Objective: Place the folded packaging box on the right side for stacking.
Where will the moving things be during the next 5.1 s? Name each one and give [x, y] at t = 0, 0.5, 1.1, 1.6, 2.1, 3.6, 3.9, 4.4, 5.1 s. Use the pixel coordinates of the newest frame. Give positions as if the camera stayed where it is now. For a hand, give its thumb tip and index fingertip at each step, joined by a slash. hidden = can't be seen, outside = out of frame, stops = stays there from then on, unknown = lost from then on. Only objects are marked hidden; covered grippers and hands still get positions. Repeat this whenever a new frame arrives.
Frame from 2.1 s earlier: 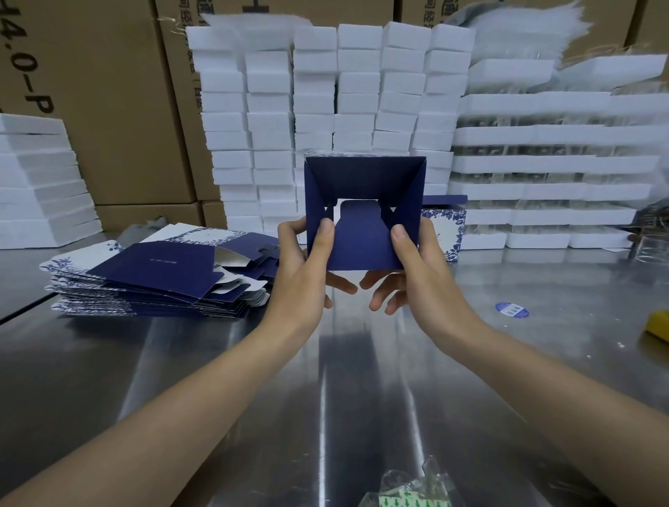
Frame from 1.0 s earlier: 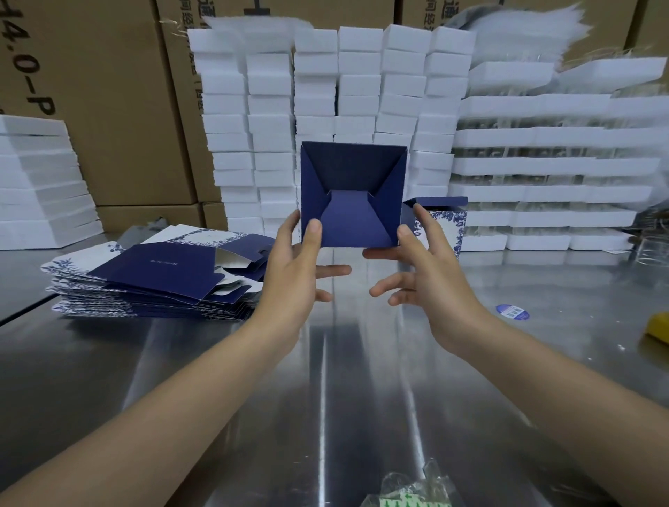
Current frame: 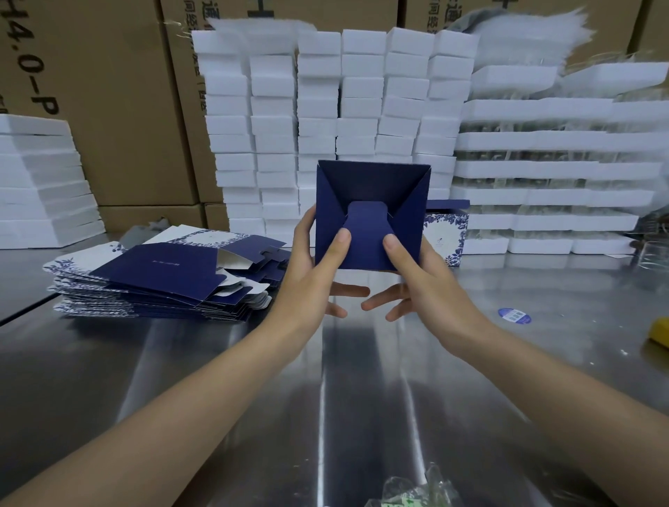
navy and white floral packaging box: [371, 215] [372, 211] [372, 213] [375, 217] [361, 224] [436, 278] [435, 273] [419, 248] [361, 245]
left hand: [345, 225]/[323, 200] [338, 229]/[325, 205] [344, 229]/[330, 206] [301, 211]/[329, 204] [352, 251]/[316, 220] [396, 299]/[407, 269] [382, 280]/[388, 244] [372, 272]/[374, 227] [329, 274]/[323, 277]
right hand: [384, 231]/[377, 220] [386, 235]/[391, 214] [392, 231]/[389, 213] [427, 206]/[386, 223] [369, 284]/[396, 230] [397, 308]/[397, 301] [395, 274]/[381, 275] [397, 230]/[382, 229] [337, 300]/[338, 293]

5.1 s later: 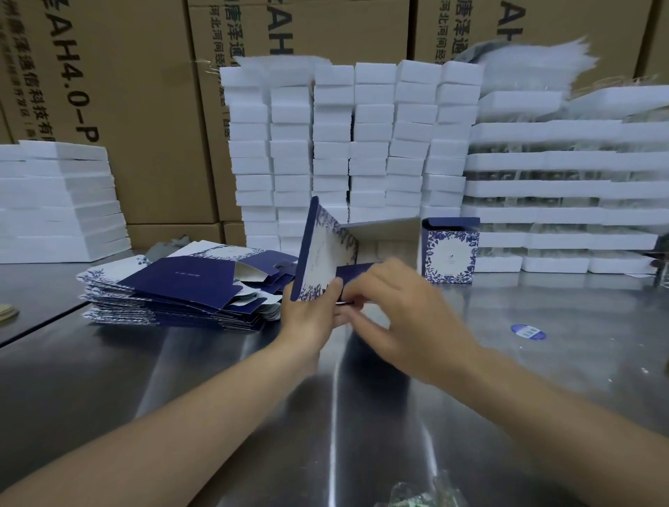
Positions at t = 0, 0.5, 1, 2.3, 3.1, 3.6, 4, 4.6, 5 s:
navy and white floral packaging box: [371, 256] [399, 268] [396, 264] [370, 262] [331, 262] [370, 272] [390, 257] [416, 222] [388, 240]
left hand: [340, 285]/[335, 288] [352, 278]/[362, 294] [366, 288]/[388, 323] [344, 283]/[369, 306] [339, 297]/[365, 308] [358, 308]/[368, 314] [373, 304]/[375, 286] [390, 279]/[389, 272] [361, 283]/[399, 304]
right hand: [347, 307]/[348, 301] [361, 287]/[354, 327] [361, 293]/[359, 321] [369, 296]/[352, 323] [402, 291]/[390, 284] [385, 274]/[395, 231] [417, 270]/[424, 252] [388, 265]/[392, 292] [374, 278]/[384, 309]

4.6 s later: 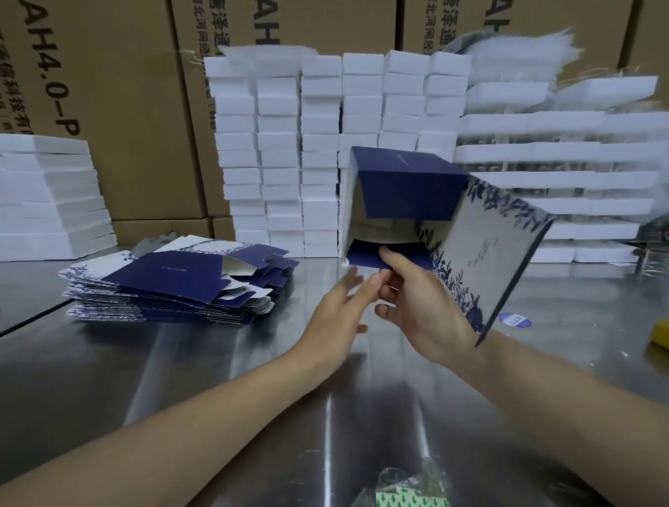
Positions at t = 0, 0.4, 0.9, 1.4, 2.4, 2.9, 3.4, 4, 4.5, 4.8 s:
navy and white floral packaging box: [402, 212] [375, 230] [378, 234] [380, 233] [377, 227] [355, 225] [353, 253] [337, 263] [359, 294] [362, 295]
left hand: [377, 269]/[377, 263] [349, 274]/[387, 294] [351, 275]/[380, 296] [341, 268]/[380, 282] [339, 262]/[369, 277] [326, 271]/[354, 277] [296, 247]/[311, 263] [291, 246]/[306, 245] [318, 231]/[340, 254] [332, 247]/[334, 274]
right hand: [376, 255]/[379, 282] [362, 268]/[371, 299] [362, 274]/[368, 297] [358, 275]/[366, 299] [374, 271]/[367, 299] [359, 264]/[363, 293] [383, 269]/[429, 218] [350, 288]/[363, 237] [381, 245]/[389, 277] [381, 250]/[378, 261]

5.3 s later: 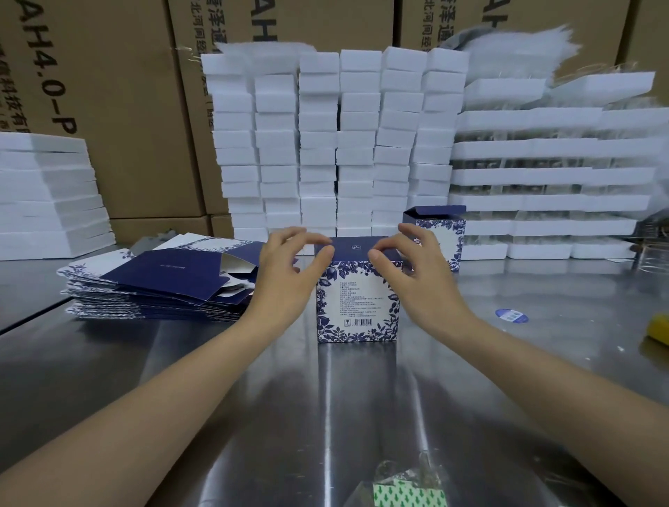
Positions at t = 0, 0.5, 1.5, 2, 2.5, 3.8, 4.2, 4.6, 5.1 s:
navy and white floral packaging box: [358, 291] [356, 292] [354, 289] [353, 287] [353, 284] [355, 265] [359, 283] [361, 285] [363, 287]
left hand: [330, 247]/[331, 238] [352, 263]/[351, 258] [337, 261]/[339, 255] [329, 259]/[331, 254] [323, 257]/[329, 249] [333, 271]/[333, 225] [334, 274]/[340, 255] [339, 275]/[343, 257] [347, 275]/[350, 275]
right hand: [372, 254]/[371, 257] [366, 264]/[365, 260] [374, 261]/[371, 259] [382, 261]/[379, 257] [385, 251]/[380, 250] [378, 280]/[384, 216] [382, 277]/[377, 254] [378, 276]/[375, 264] [376, 277]/[372, 278]

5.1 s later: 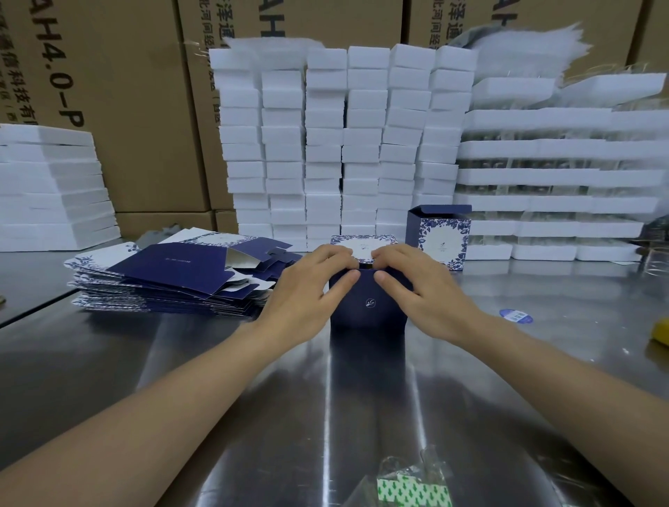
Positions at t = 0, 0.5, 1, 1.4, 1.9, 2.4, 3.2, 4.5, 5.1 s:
navy and white floral packaging box: [368, 284] [368, 283] [366, 283] [366, 284] [363, 283] [349, 284] [359, 278] [353, 287] [380, 275]
left hand: [352, 272]/[355, 272] [349, 268]/[350, 271] [339, 265]/[341, 273] [343, 268]/[348, 257] [335, 264]/[341, 242] [314, 255]/[335, 242] [349, 263]/[365, 225] [345, 262]/[351, 249] [378, 308]/[386, 263]
right hand: [381, 275]/[377, 276] [382, 270]/[388, 274] [387, 265]/[397, 277] [385, 270]/[381, 260] [399, 272]/[393, 247] [380, 285]/[362, 253] [352, 308]/[351, 241] [377, 273]/[372, 250] [386, 277]/[415, 231]

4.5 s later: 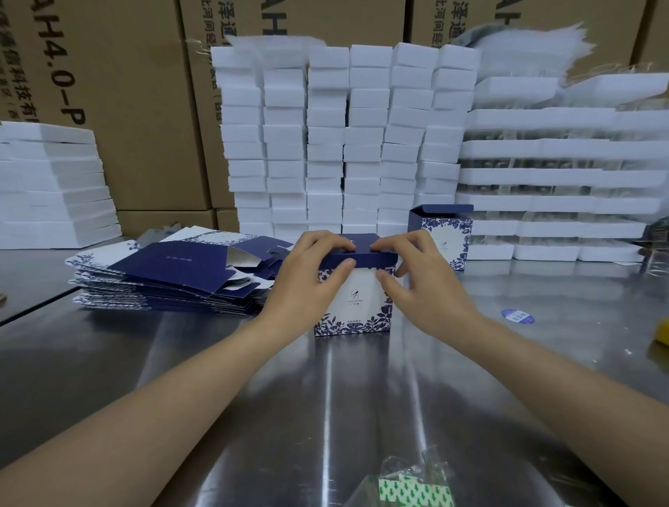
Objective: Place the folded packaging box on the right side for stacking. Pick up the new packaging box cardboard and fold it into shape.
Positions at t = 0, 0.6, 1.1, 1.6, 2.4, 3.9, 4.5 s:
navy and white floral packaging box: [354, 286] [382, 274] [396, 269] [402, 208] [446, 186] stops
left hand: [347, 261]/[352, 248] [380, 307]/[387, 263] [387, 335]/[397, 310] [383, 340]/[393, 322] [384, 338]/[392, 330] [385, 333]/[391, 327] [332, 278]/[343, 275]
right hand: [379, 272]/[373, 250] [388, 277]/[417, 231] [393, 288]/[431, 228] [389, 245]/[445, 174] [455, 221]/[452, 197] [421, 256]/[417, 221] [365, 305]/[375, 303]

